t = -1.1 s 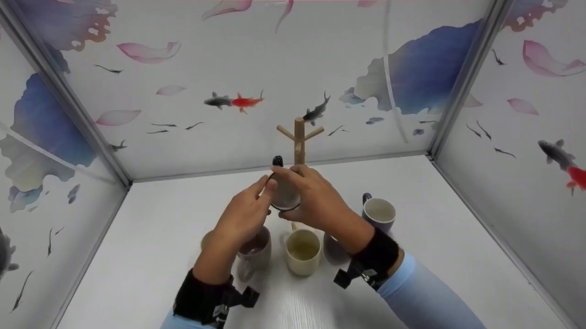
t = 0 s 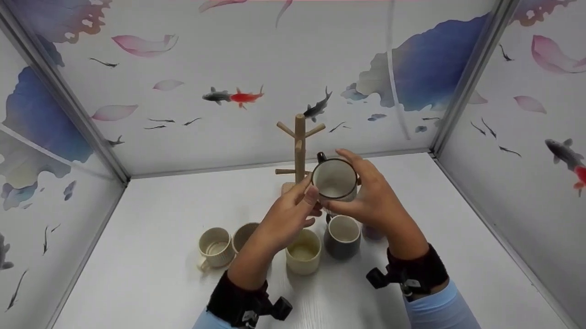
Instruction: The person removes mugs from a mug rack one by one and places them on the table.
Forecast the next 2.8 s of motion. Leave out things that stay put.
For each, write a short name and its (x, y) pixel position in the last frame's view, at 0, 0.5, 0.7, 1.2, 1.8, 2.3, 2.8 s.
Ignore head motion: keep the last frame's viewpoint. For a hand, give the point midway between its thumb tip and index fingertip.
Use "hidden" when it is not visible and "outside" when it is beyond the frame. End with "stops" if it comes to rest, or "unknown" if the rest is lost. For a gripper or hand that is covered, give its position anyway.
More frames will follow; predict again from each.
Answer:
white mug with black rim and handle: (334, 181) (381, 183) (400, 179) (428, 185) (419, 197) (418, 201) (415, 205)
left hand: (321, 181) (325, 199) (324, 204) (351, 226) (348, 228) stops
right hand: (334, 178) (383, 172) (404, 169) (432, 177) (423, 190) (419, 196) (416, 199)

